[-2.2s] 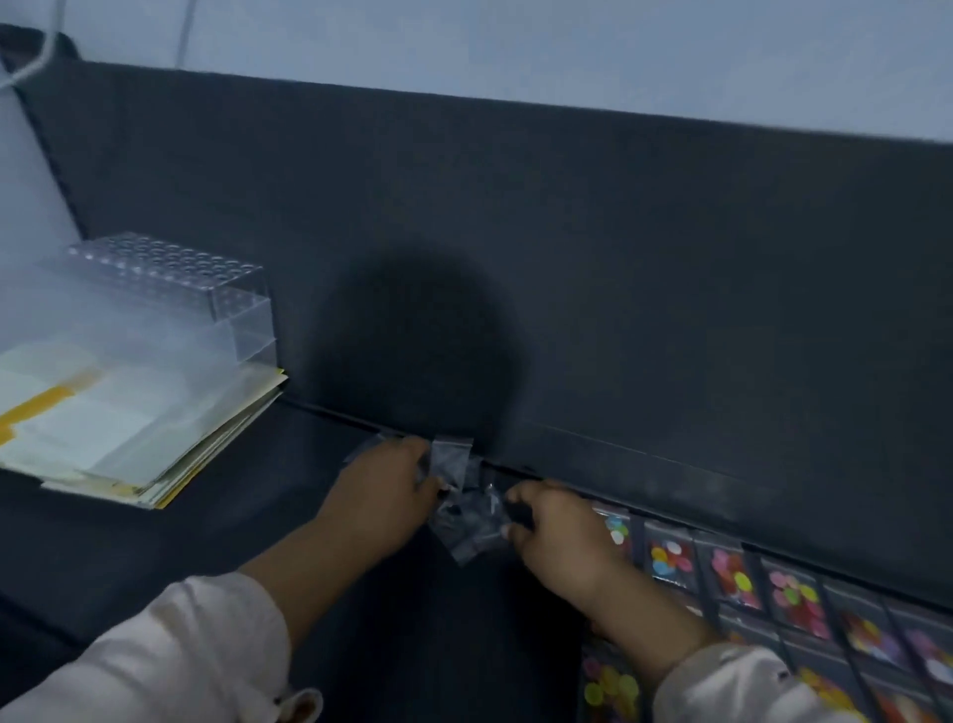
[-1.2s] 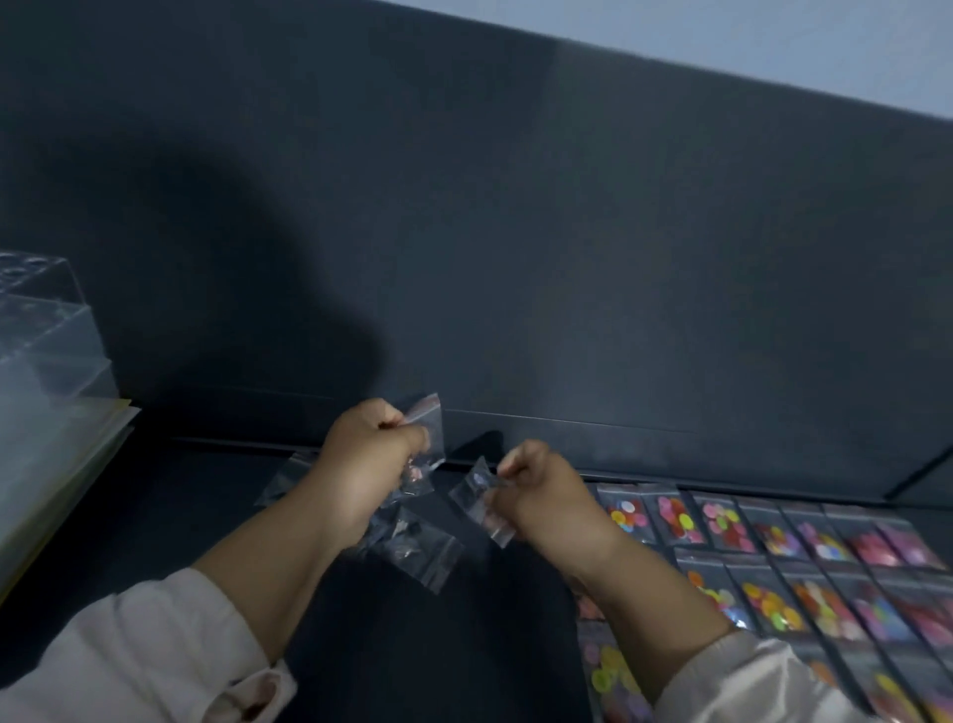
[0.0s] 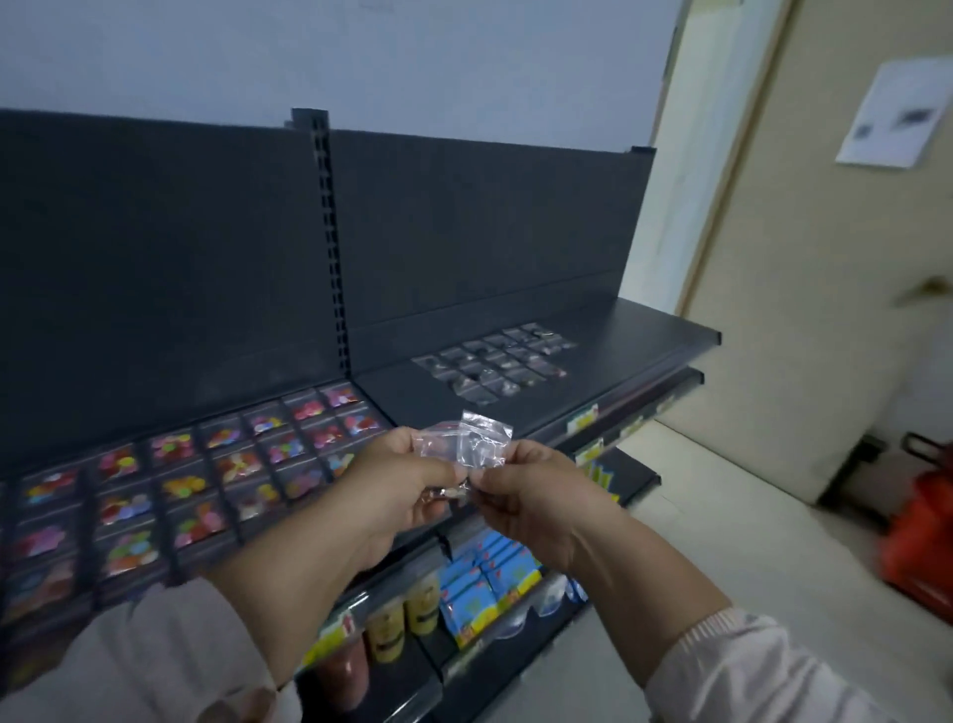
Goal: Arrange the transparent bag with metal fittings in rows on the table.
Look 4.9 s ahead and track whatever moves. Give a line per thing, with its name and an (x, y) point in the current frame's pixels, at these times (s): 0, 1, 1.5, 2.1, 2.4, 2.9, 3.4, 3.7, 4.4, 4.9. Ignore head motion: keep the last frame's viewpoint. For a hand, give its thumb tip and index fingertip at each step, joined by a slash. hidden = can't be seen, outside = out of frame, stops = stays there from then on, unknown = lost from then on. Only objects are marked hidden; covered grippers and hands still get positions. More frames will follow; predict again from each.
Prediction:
small clear zip bag of metal fittings: (444, 455) (572, 350) (572, 344) (588, 348) (585, 351) (575, 355) stops
small clear zip bag of metal fittings: (484, 443) (615, 346) (607, 327) (609, 336) (610, 334) (605, 334) (601, 335) (601, 334) (613, 332) (624, 331)
left hand: (464, 471)/(452, 450) (565, 345)/(569, 343) (557, 333)/(564, 333) (574, 338)/(569, 332) (582, 373)/(589, 364) (575, 361)/(572, 358) (573, 357)/(568, 355) (572, 360)/(569, 358) (561, 350)/(545, 353) (520, 378)/(489, 380)
right hand: (466, 480)/(477, 461) (620, 352)/(621, 351) (608, 337)/(610, 335) (604, 340)/(592, 340) (599, 349)/(590, 351) (596, 354)/(587, 360) (591, 355)/(583, 360) (590, 353)/(581, 358) (576, 339)/(561, 333) (532, 358)/(509, 347)

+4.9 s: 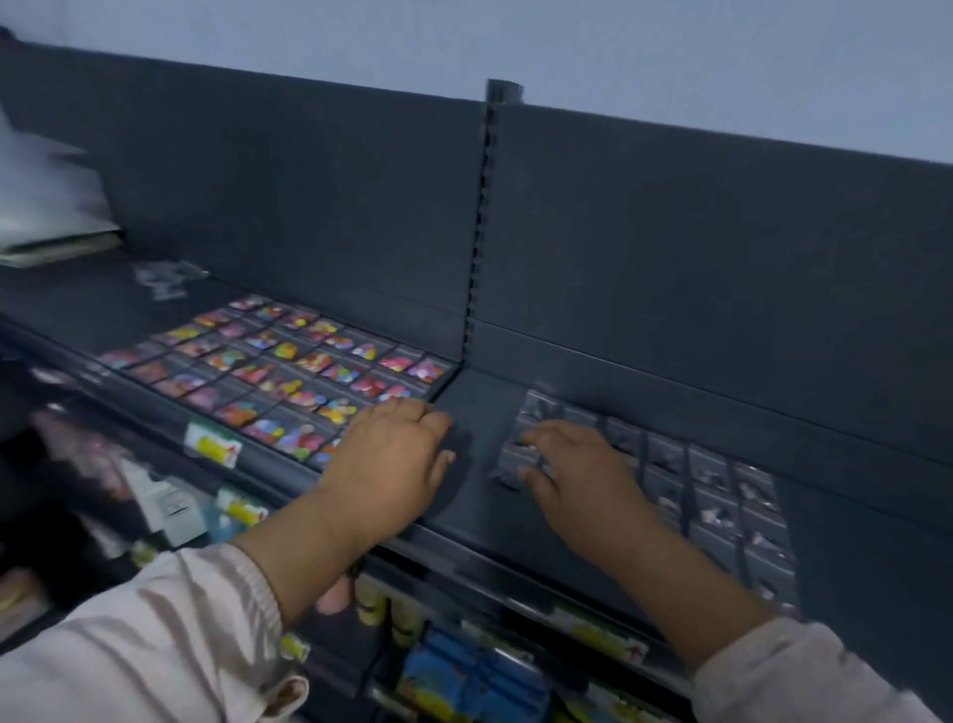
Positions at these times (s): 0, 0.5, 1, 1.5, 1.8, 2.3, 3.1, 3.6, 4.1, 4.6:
small clear zip bag of metal fittings: hidden hidden hidden hidden (89, 235) (134, 257) (141, 255) (149, 251) (174, 311) (195, 447)
small clear zip bag of metal fittings: (168, 291) (168, 291) (168, 291) (168, 291) (168, 291) (167, 288) (173, 281) (169, 268) (176, 327) (183, 512)
left hand: (446, 457)/(437, 433) (13, 428)/(24, 389) outside (25, 262)/(29, 242) (76, 261)/(81, 248) (127, 253)/(136, 254) (145, 261)/(137, 256) (161, 250)/(162, 243) (188, 307)/(193, 303) (226, 431)/(215, 429)
right hand: (519, 459)/(518, 426) (119, 412)/(142, 379) (20, 341)/(45, 317) (114, 265)/(130, 253) (141, 267)/(157, 264) (165, 279)/(180, 285) (179, 278)/(174, 269) (177, 265)/(166, 255) (193, 321)/(167, 310) (210, 496)/(175, 492)

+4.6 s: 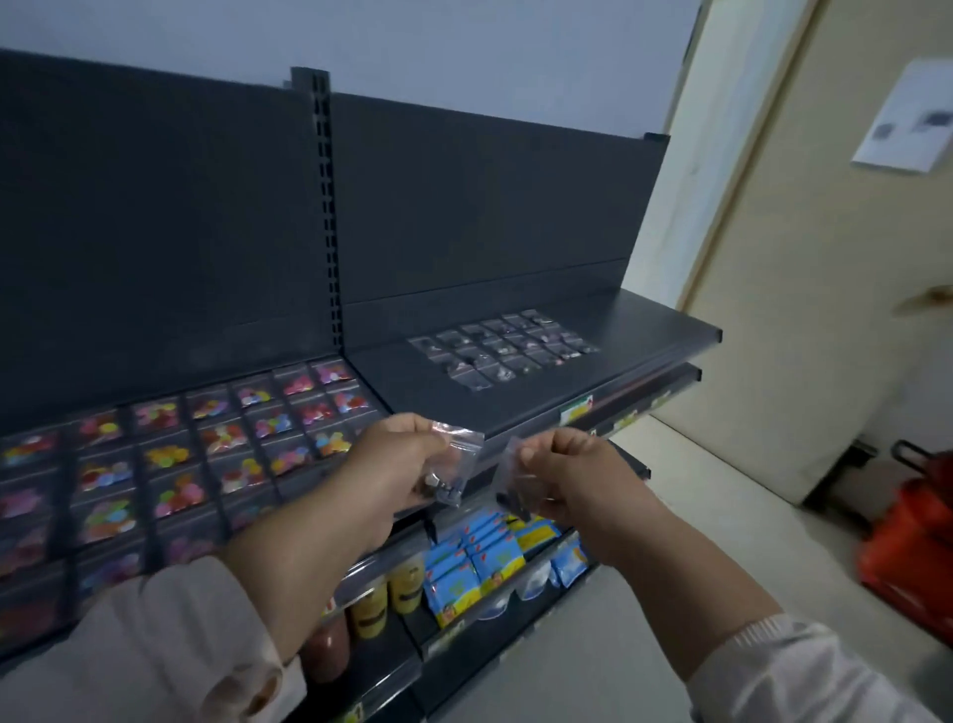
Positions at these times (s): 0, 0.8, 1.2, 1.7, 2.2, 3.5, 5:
small clear zip bag of metal fittings: (451, 462) (485, 378) (493, 391) (513, 391) (514, 394) hidden hidden
small clear zip bag of metal fittings: (517, 477) (535, 368) (531, 366) (533, 382) (538, 381) hidden hidden
left hand: (446, 440)/(452, 439) (470, 369)/(481, 366) (475, 385)/(484, 381) (489, 379)/(496, 377) (504, 394)/(503, 403) (364, 444)/(324, 416) outside
right hand: (521, 452)/(520, 460) (538, 355)/(537, 359) (523, 357)/(527, 358) (522, 367)/(505, 365) (532, 388)/(521, 392) (404, 405)/(372, 389) outside

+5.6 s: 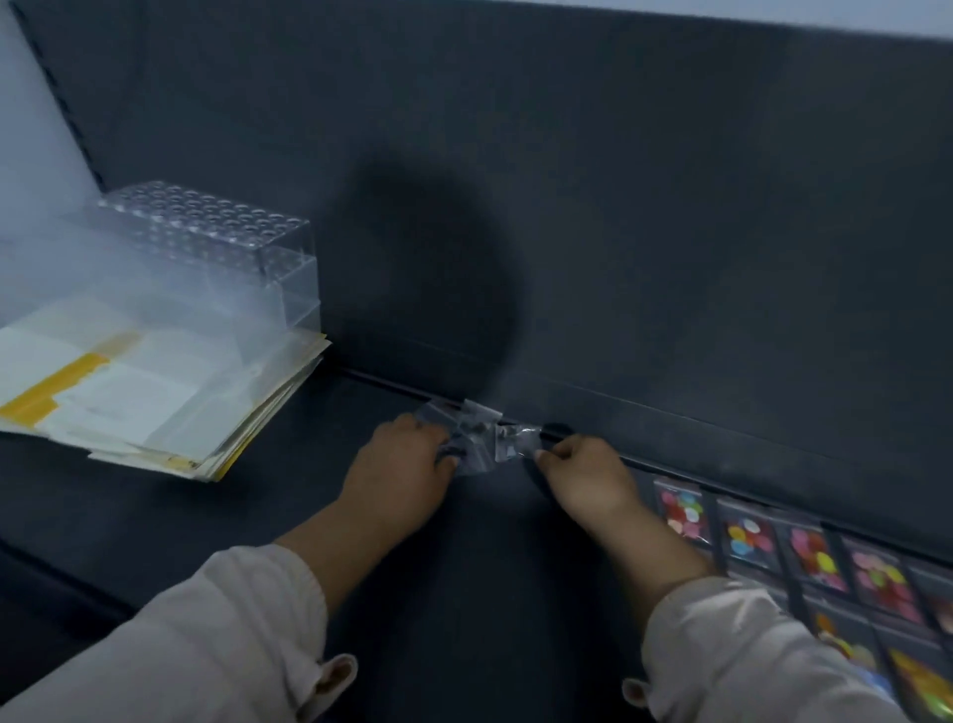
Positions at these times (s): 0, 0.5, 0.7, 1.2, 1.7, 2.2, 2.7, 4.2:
small clear zip bag of metal fittings: (468, 455) (478, 472) (476, 469) (481, 495) (496, 483) (562, 507) outside hidden
small clear zip bag of metal fittings: (518, 441) (525, 465) (524, 470) (544, 482) (541, 516) (623, 567) outside hidden
left hand: (454, 452)/(446, 443) (475, 472)/(472, 476) (471, 456)/(443, 441) (463, 475)/(475, 441) (491, 491)/(481, 477) (583, 497)/(586, 493) outside unknown
right hand: (538, 450)/(546, 468) (547, 477)/(553, 491) (546, 455)/(562, 465) (541, 505)/(552, 491) (530, 504)/(549, 520) (626, 539)/(627, 541) outside unknown

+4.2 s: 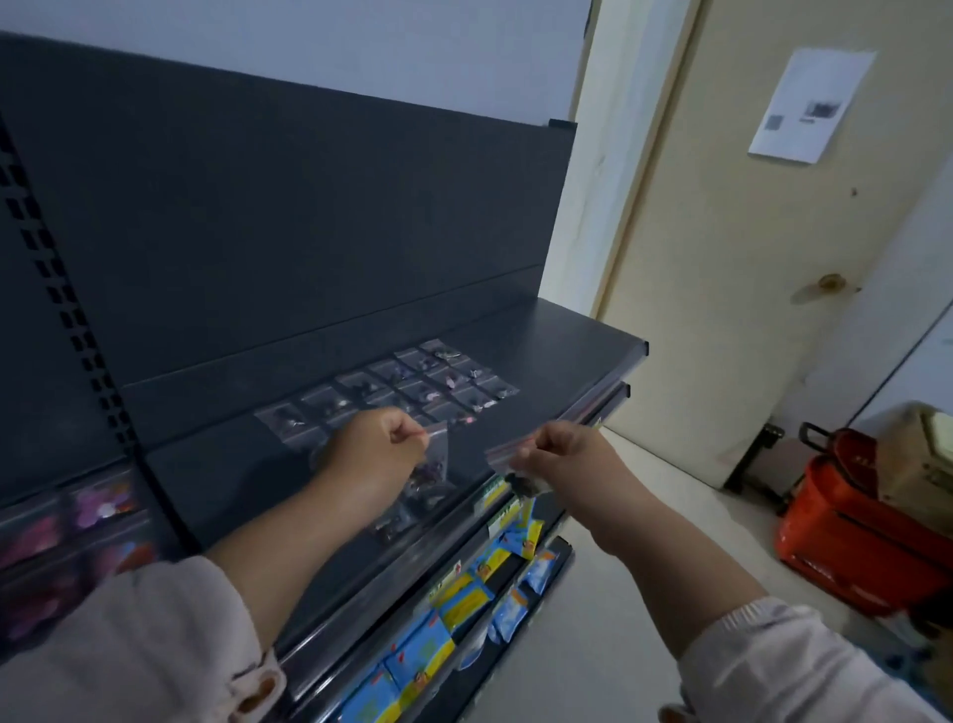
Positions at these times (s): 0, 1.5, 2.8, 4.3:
small clear zip bag of metal fittings: (427, 459) (468, 449) (464, 461) (464, 461)
small clear zip bag of metal fittings: (512, 465) (503, 432) hidden hidden
left hand: (423, 438)/(426, 453) (458, 454)/(460, 438) (376, 450)/(347, 428) unknown
right hand: (517, 450)/(521, 460) (497, 417)/(479, 419) (408, 418)/(392, 415) unknown

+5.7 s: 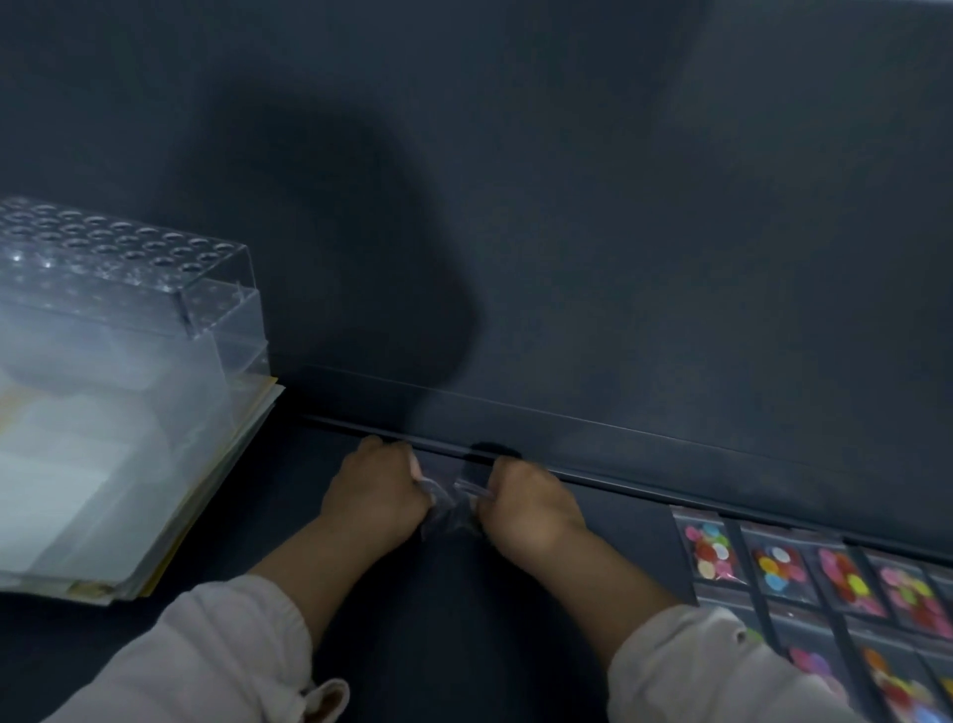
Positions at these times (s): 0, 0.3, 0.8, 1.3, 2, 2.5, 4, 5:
small clear zip bag of metal fittings: (433, 504) (444, 491) (527, 513) outside hidden hidden outside outside
small clear zip bag of metal fittings: (468, 505) (477, 493) (577, 536) outside hidden hidden outside outside
left hand: (429, 484)/(416, 475) (431, 493)/(438, 447) (532, 502)/(533, 502) outside unknown
right hand: (482, 494)/(494, 480) (487, 486)/(496, 487) (571, 522)/(583, 511) outside unknown

